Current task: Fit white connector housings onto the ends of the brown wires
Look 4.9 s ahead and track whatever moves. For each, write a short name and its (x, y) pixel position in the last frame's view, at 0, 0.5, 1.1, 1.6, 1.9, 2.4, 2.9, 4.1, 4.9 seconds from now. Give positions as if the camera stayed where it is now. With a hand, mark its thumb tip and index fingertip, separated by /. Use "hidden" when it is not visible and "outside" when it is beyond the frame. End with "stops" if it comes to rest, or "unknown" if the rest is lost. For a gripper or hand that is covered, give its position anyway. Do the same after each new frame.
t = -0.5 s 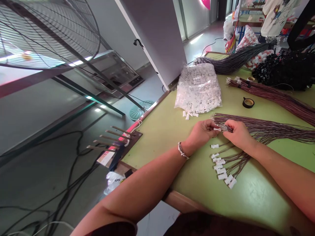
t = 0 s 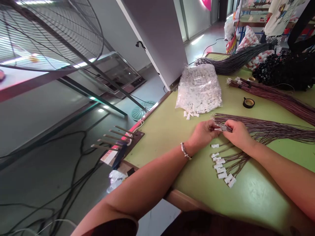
white connector housing: hidden hidden hidden hidden hidden (188, 115) (208, 121) (211, 122) (208, 122)
left hand: (221, 132)/(219, 131) (219, 129)/(217, 132) (219, 126)/(219, 127) (221, 130)/(218, 129) (217, 132)/(218, 132) (192, 117)/(190, 115) (208, 122)/(209, 121) (212, 123)/(215, 118) (212, 122)/(214, 111)
right hand: (224, 132)/(225, 132) (224, 129)/(226, 131) (225, 130)/(227, 130) (224, 131)/(225, 131) (224, 128)/(224, 130) (222, 126)/(222, 126) (223, 125)/(225, 128) (222, 123)/(228, 128) (223, 123)/(229, 128)

